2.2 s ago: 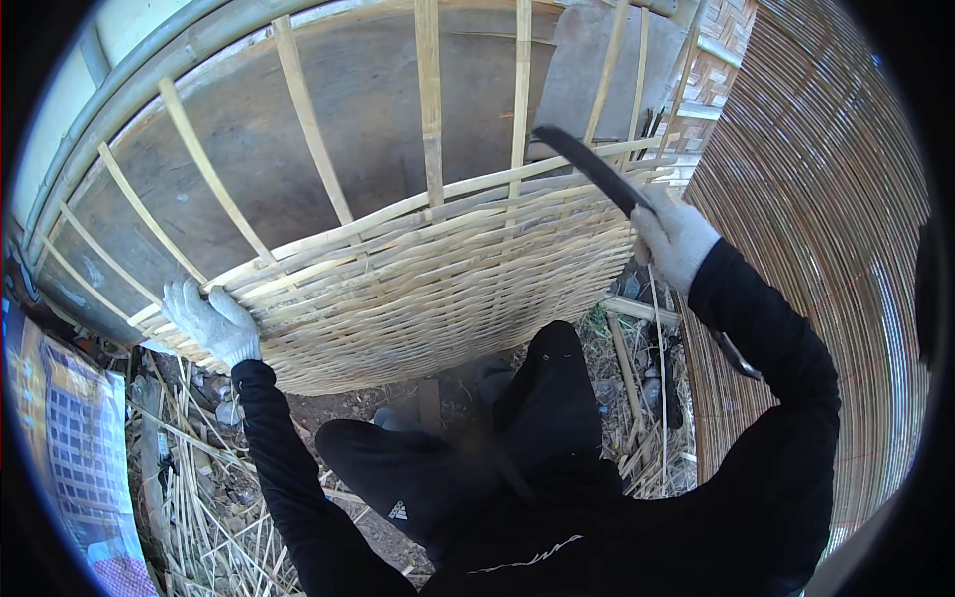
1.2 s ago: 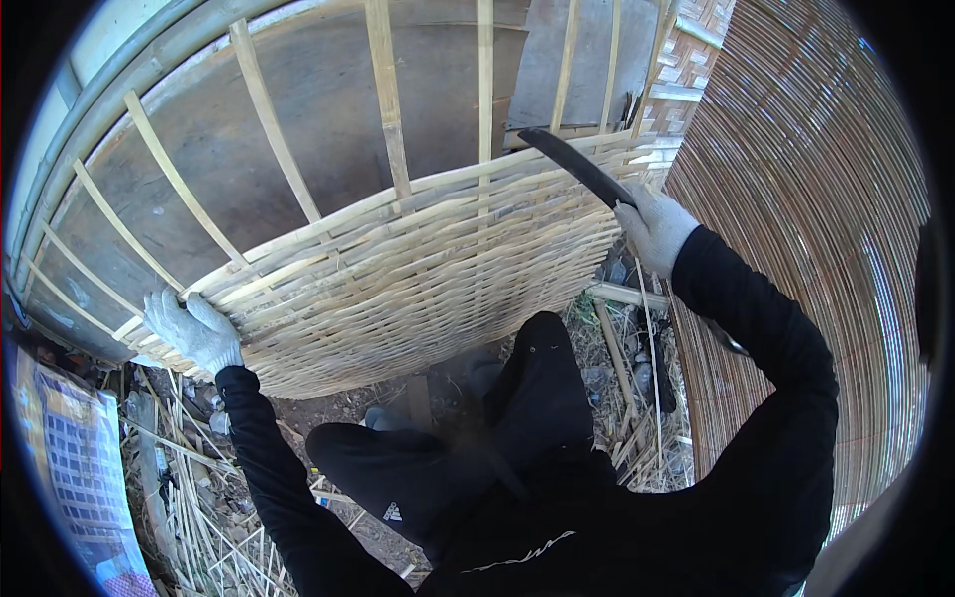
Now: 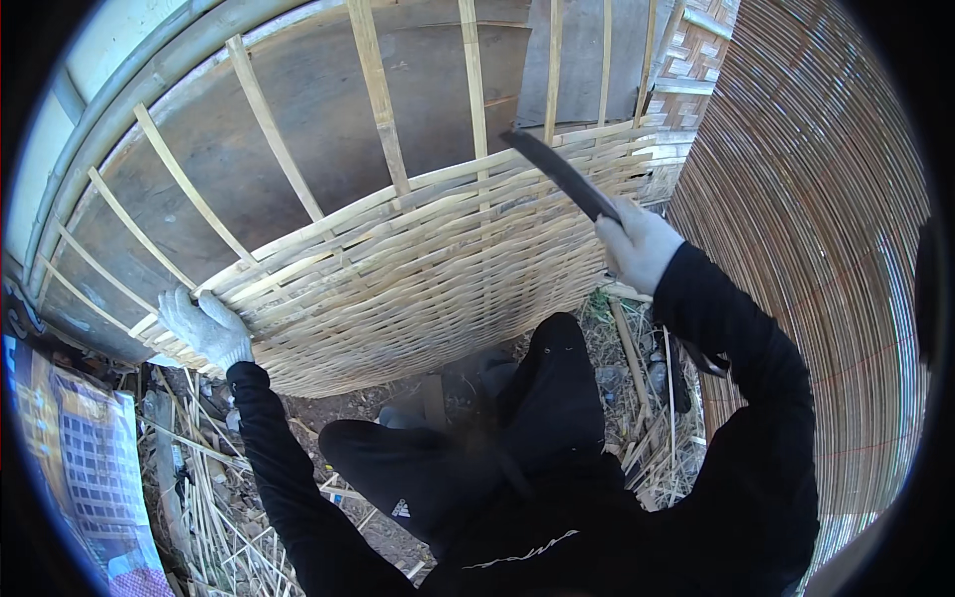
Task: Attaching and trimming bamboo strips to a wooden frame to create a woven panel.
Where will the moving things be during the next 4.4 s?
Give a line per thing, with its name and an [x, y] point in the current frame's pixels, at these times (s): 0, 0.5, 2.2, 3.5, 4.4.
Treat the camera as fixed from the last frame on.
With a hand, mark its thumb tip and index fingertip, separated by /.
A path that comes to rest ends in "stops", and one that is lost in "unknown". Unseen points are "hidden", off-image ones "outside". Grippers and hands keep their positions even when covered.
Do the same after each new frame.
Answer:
machete with a dark curved blade: [580, 193] [540, 194] [166, 273] [707, 204] [681, 144]
woven bamboo panel: [413, 260] [399, 270] [306, 336] [425, 253] [413, 276]
left hand: [203, 292]/[184, 285] [208, 291]/[190, 284] [187, 303]/[184, 258] [206, 284]/[190, 292] [189, 307]/[152, 303]
right hand: [608, 210]/[609, 207] [568, 225]/[567, 224] [174, 279]/[189, 269] [699, 231]/[691, 235] [678, 164]/[680, 171]

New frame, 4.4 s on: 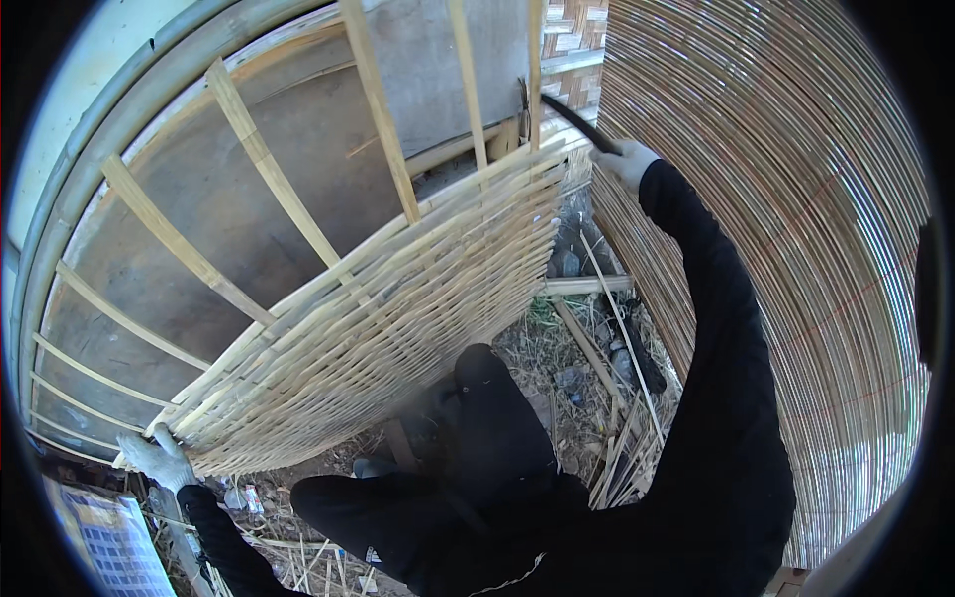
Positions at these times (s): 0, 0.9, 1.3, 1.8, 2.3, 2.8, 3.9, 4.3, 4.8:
machete with a dark curved blade: [594, 136] [631, 243] [565, 379] [529, 396] [475, 393] [472, 199] [534, 153] [463, 222] [439, 222]
woven bamboo panel: [343, 340] [303, 349] [299, 372] [298, 370] [313, 350] [323, 342] [329, 333] stops
left hand: [153, 425]/[121, 429] [177, 380]/[154, 394] [176, 366]/[152, 376] [172, 372]/[158, 387] [154, 377]/[155, 398] [151, 385]/[155, 402] stops
right hand: [594, 161]/[598, 166] [623, 262]/[629, 263] [562, 404]/[567, 399] [540, 422]/[541, 413] [491, 415]/[485, 410] [507, 209]/[510, 197] [561, 187]/[570, 178] [502, 241]/[510, 228] [480, 269]/[486, 251]

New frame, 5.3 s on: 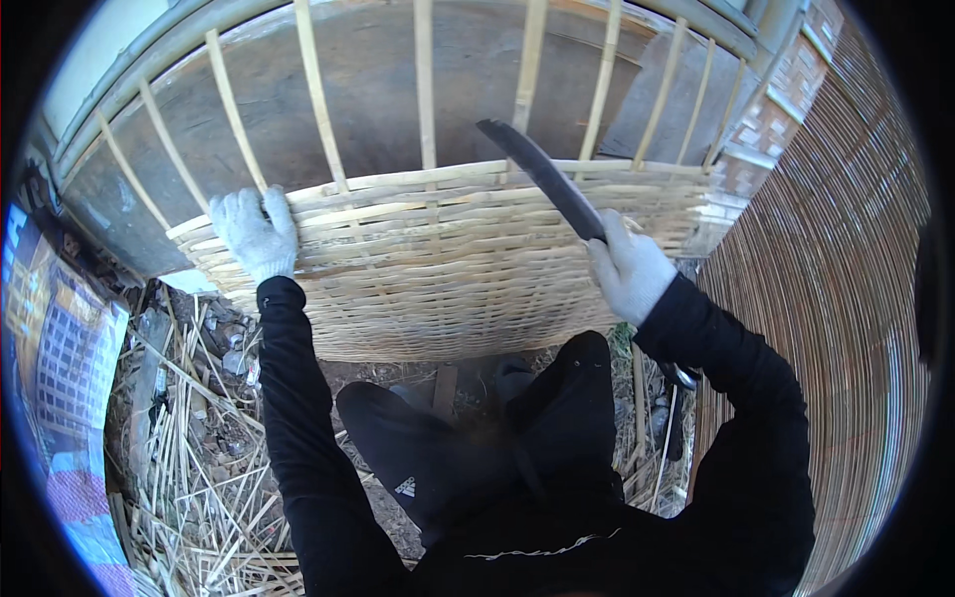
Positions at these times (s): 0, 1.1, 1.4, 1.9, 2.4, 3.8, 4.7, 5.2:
machete with a dark curved blade: [569, 201] [394, 201] [339, 145] [304, 198] [214, 192] [572, 414] [376, 361] [200, 222]
woven bamboo panel: [446, 245] [435, 251] [411, 247] [413, 267] [409, 277] [455, 224] stops
left hand: [274, 186]/[263, 205] [289, 179]/[274, 199] [270, 191]/[254, 184] [261, 195]/[258, 187] [280, 199]/[266, 183] [422, 315]/[413, 314] [427, 408]/[405, 389] [199, 255]/[198, 281]
right hand: [594, 238]/[601, 223] [426, 235]/[427, 208] [361, 212]/[367, 181] [332, 227]/[338, 199] [240, 231]/[250, 216] [579, 431]/[576, 437] [489, 415]/[484, 381] [480, 424]/[482, 414]

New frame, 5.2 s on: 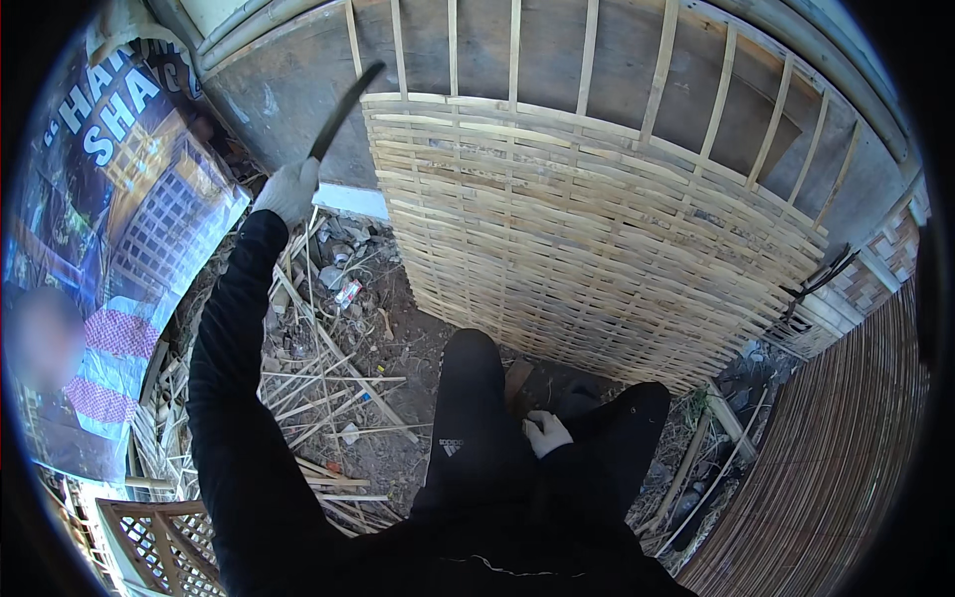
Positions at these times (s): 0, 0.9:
machete with a dark curved blade: [327, 134] [300, 91]
left hand: [316, 160]/[310, 184] [295, 124]/[286, 150]

